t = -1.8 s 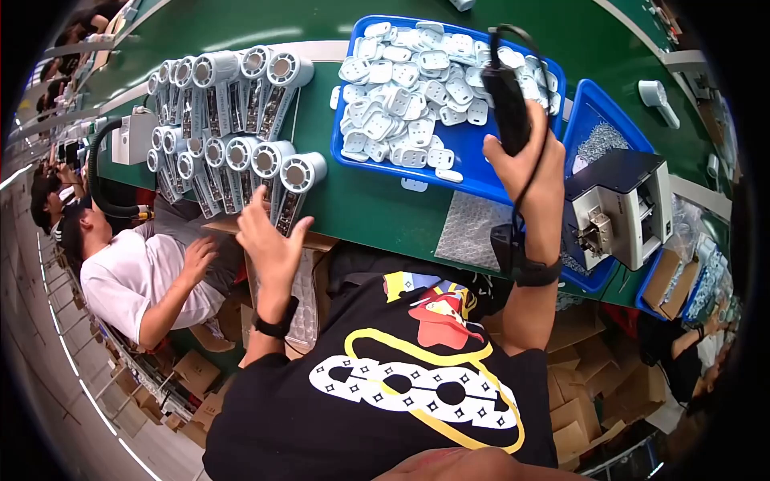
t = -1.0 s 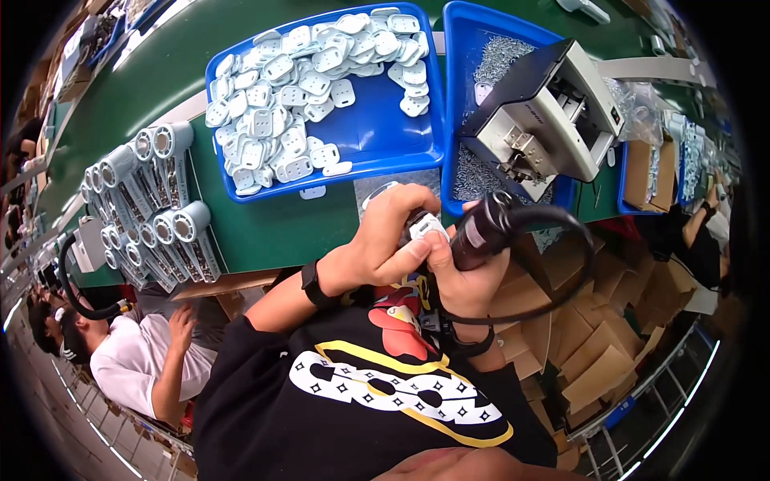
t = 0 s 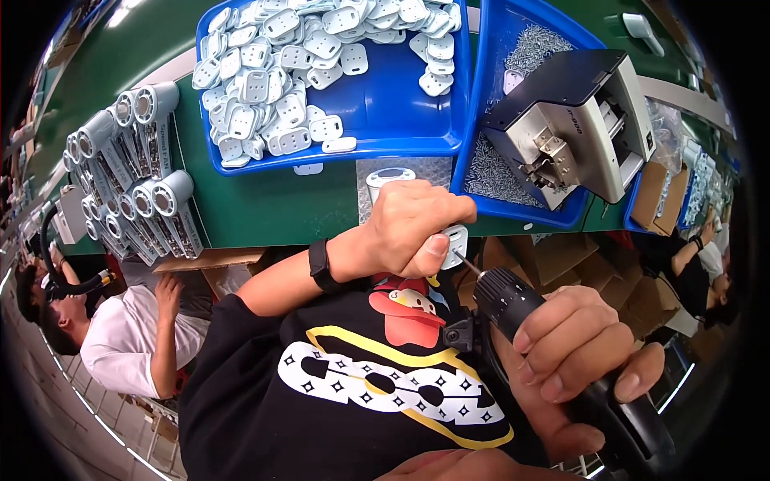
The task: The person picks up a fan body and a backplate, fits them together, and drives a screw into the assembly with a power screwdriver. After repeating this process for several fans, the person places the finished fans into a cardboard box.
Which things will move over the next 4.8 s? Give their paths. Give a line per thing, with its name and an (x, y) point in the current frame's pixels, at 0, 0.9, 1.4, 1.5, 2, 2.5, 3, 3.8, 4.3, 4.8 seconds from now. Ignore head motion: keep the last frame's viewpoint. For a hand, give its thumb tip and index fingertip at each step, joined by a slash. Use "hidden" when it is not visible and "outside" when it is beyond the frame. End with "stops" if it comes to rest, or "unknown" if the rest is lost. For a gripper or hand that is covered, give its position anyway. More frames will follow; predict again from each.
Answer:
black power screwdriver: (575, 370) (629, 253) (582, 364) (617, 349) (573, 387) (550, 387) (557, 407) (347, 34) (458, 211) (589, 307)
pale blue fan body: (415, 214) (418, 212) (419, 242) (409, 228) (417, 212) (422, 214) (387, 179) outside stops
pale blue fan body: (177, 210) (177, 210) (177, 210) (177, 210) (177, 210) (177, 210) (177, 210) (176, 208) (259, 262) (405, 218)
pale blue backplate: (452, 245) (454, 244) (448, 287) (440, 270) (450, 255) (460, 256) (447, 241) hidden hidden hidden
pale blue backplate: hidden hidden hidden hidden hidden hidden hidden hidden (373, 258) (431, 242)
left hand: (449, 237)/(467, 214) (452, 238)/(467, 213) (445, 271)/(485, 232) (438, 258)/(478, 216) (443, 241)/(473, 207) (457, 248)/(471, 229) (440, 227)/(443, 216) (190, 222)/(162, 219) (253, 279)/(261, 215) (440, 265)/(447, 225)
right hand: (565, 473)/(627, 398) (661, 243)/(653, 198) (574, 436)/(633, 375) (633, 382)/(658, 310) (587, 468)/(640, 399) (543, 464)/(595, 404) outside/(623, 411) (383, 58)/(380, 19) (369, 250)/(402, 170) (530, 262)/(589, 241)

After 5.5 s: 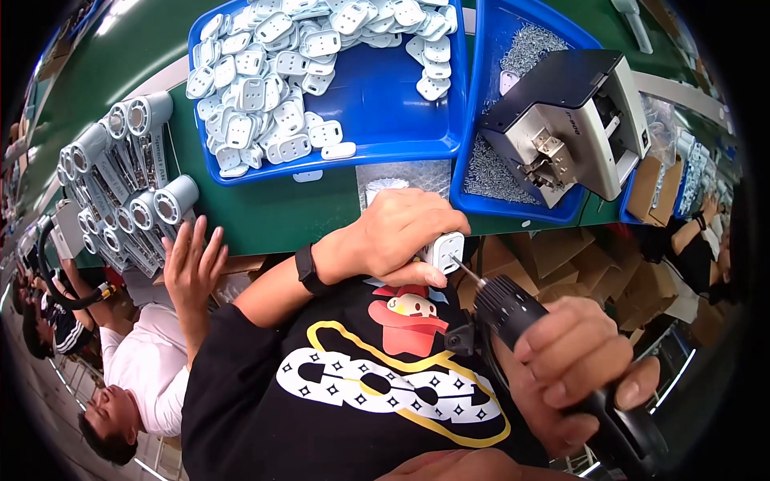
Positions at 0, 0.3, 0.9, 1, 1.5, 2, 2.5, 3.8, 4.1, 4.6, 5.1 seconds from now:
black power screwdriver: (568, 370) (569, 362) (627, 256) (592, 328) (582, 345) (587, 343) (304, 104) (517, 233) (646, 231) (589, 365) (567, 366)
pale blue fan body: (415, 226) (415, 227) (420, 221) (414, 225) (414, 226) (349, 208) outside stops
pale blue fan body: (178, 214) (178, 214) (178, 214) (178, 214) (178, 214) (178, 214) (178, 214) (461, 254) (435, 230) (418, 223) (414, 220)
pale blue backplate: (448, 253) (451, 255) (453, 249) (448, 251) (452, 255) (428, 238) hidden hidden hidden hidden hidden
pale blue backplate: hidden hidden hidden hidden hidden hidden hidden (424, 239) (432, 243) (445, 243) (450, 247)
left hand: (447, 295)/(457, 229) (453, 297)/(464, 233) (451, 291)/(464, 225) (446, 292)/(458, 228) (454, 292)/(463, 232) (427, 270)/(430, 205) (165, 10)/outside (431, 254)/(432, 214) (440, 275)/(440, 216) (448, 285)/(456, 221) (452, 287)/(463, 223)
right hand: (571, 449)/(629, 399) (557, 429)/(617, 385) (636, 237)/(661, 210) (624, 365)/(660, 317) (586, 411)/(636, 357) (606, 370)/(654, 310) (314, 107)/(314, 87) (470, 228)/(504, 197) (634, 183)/(655, 186) (589, 418)/(642, 362) (564, 441)/(631, 386)

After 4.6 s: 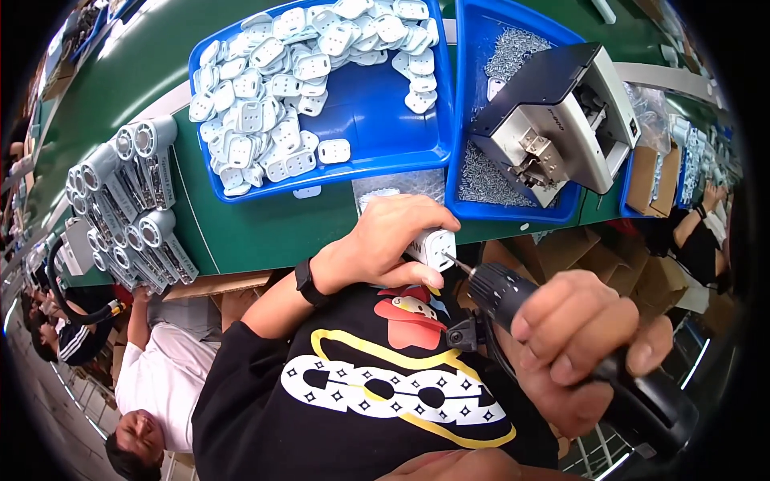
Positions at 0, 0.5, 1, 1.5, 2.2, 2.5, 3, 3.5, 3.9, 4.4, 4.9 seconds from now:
black power screwdriver: (584, 355) (561, 357) (551, 355) (568, 336) (588, 318) (576, 316) (561, 321) (581, 303) (345, 81) (299, 50) (449, 239)
pale blue fan body: (409, 228) (410, 229) (412, 230) (411, 229) (410, 230) (414, 233) (409, 232) (367, 213) outside outside outside
pale blue fan body: hidden hidden hidden hidden hidden hidden hidden (192, 236) (192, 236) (202, 241) (309, 261)
pale blue backplate: (440, 249) (445, 252) (451, 253) (454, 252) (444, 253) (447, 258) (442, 260) (426, 255) hidden hidden hidden
left hand: (446, 289)/(450, 226) (449, 292)/(457, 228) (455, 298)/(459, 230) (458, 296)/(460, 229) (445, 297)/(455, 230) (450, 299)/(460, 231) (444, 303)/(456, 235) (432, 290)/(437, 169) outside (220, 256)/(187, 255) (325, 286)/(304, 243)
right hand: (587, 410)/(640, 347) (562, 436)/(631, 374) (541, 431)/(618, 385) (561, 396)/(622, 353) (619, 345)/(660, 290) (602, 384)/(649, 318) (601, 429)/(651, 344) (560, 339)/(602, 266) (356, 118)/(367, 75) (324, 72)/(311, 34) (372, 307)/(393, 198)

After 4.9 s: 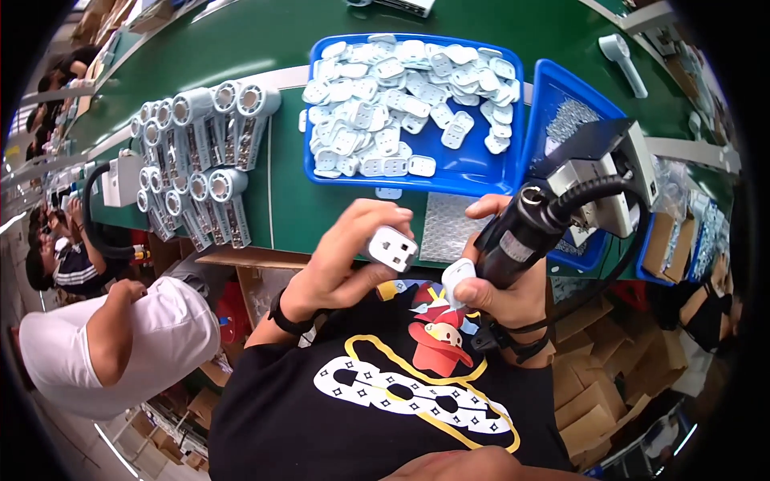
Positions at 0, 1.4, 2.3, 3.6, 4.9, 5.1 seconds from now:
black power screwdriver: (515, 238) (600, 307) (618, 298) (483, 115) (528, 241) (595, 268)
pale blue fan body: (387, 245) (472, 234) (475, 231) outside hidden hidden
pale blue fan body: (229, 204) (229, 204) (229, 204) hidden (463, 233) (459, 232)
pale blue backplate: (458, 280) (498, 264) (500, 262) hidden hidden hidden
left hand: (398, 268)/(397, 223) (501, 244)/(499, 252) (503, 241)/(501, 251) (412, 3)/outside (491, 292)/(505, 235) (493, 282)/(496, 240)
right hand: (449, 282)/(475, 204) (606, 367)/(647, 312) (648, 310)/(665, 277) (473, 140)/(502, 119) (474, 261)/(518, 209) (540, 251)/(585, 227)

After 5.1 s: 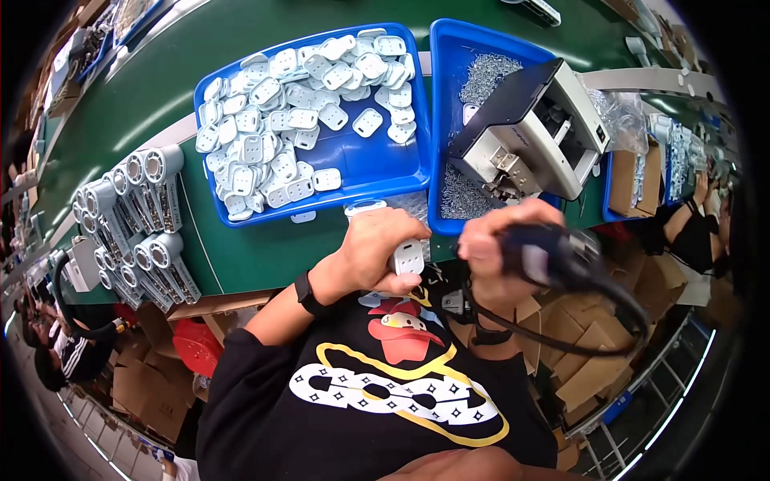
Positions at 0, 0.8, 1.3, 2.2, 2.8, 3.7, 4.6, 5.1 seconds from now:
black power screwdriver: (535, 255) (521, 334) (533, 323) (525, 338) (477, 186) (387, 134) (586, 300) (565, 330)
pale blue fan body: (385, 234) (400, 239) (397, 238) (403, 243) (251, 68) outside stops
pale blue fan body: (106, 212) (106, 212) (106, 212) (106, 212) (106, 212) (116, 247) (390, 232) (395, 235)
pale blue backplate: (409, 257) (426, 261) (426, 258) (427, 262) hidden hidden hidden hidden
pale blue backplate: hidden hidden hidden hidden hidden (348, 155) (412, 250) (427, 256)
left hand: (427, 283)/(423, 236) (441, 304)/(434, 238) (440, 304)/(433, 234) (439, 313)/(437, 235) (304, 68)/(277, 53) (124, 246)/(97, 256) (429, 251)/(433, 234) (433, 299)/(443, 238)
right hand: (462, 250)/(514, 208) (523, 409)/(585, 348) (556, 371)/(609, 322) (524, 399)/(576, 347) (404, 195)/(433, 146) (362, 161)/(363, 117) (567, 281)/(606, 249) (598, 380)/(646, 319)

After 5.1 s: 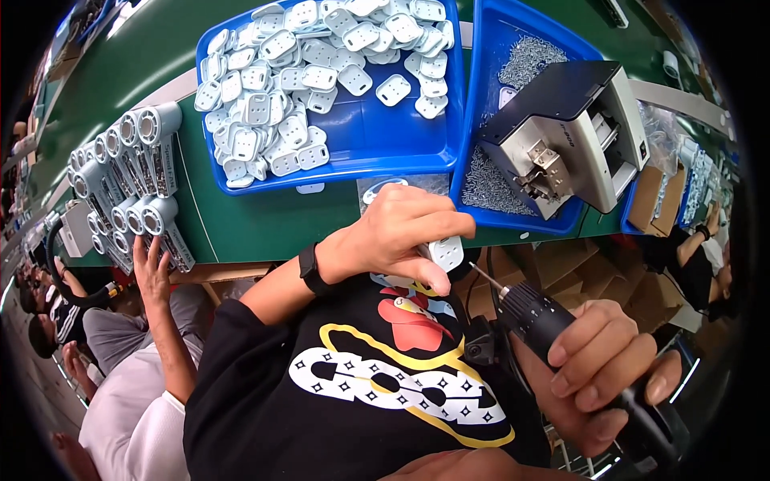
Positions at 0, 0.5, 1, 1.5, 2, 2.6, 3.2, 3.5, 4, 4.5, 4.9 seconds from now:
black power screwdriver: (587, 370) (575, 344) (639, 248) (578, 350) (576, 354) (297, 110) (369, 101) (433, 217) (553, 280) (616, 316) (623, 294)
pale blue fan body: (413, 222) (414, 225) (422, 223) (418, 225) (423, 209) outside outside outside outside hidden hidden
pale blue fan body: (166, 231) (166, 231) (166, 231) (166, 231) (166, 231) (174, 228) (180, 225) (232, 245) (413, 237) (424, 226) (425, 228)
pale blue backplate: (446, 251) (451, 255) (457, 252) (453, 253) (463, 241) hidden hidden hidden hidden hidden hidden
pale blue backplate: hidden hidden hidden hidden hidden hidden (327, 150) (349, 262) (435, 264) (454, 243) (457, 245)
left hand: (447, 300)/(465, 233) (447, 310)/(462, 235) (456, 290)/(462, 233) (454, 286)/(459, 231) (470, 260)/(465, 226) outside (193, 249)/(165, 254) (240, 282)/(207, 237) (440, 283)/(450, 243) (459, 279)/(471, 218) (459, 288)/(467, 220)
right hand: (608, 431)/(662, 377) (561, 414)/(626, 360) (643, 227)/(667, 215) (577, 415)/(635, 367) (588, 387)/(629, 343) (312, 126)/(322, 86) (324, 141)/(339, 80) (351, 258)/(372, 173) (486, 259)/(535, 227) (649, 294)/(668, 258) (657, 301)/(661, 252)

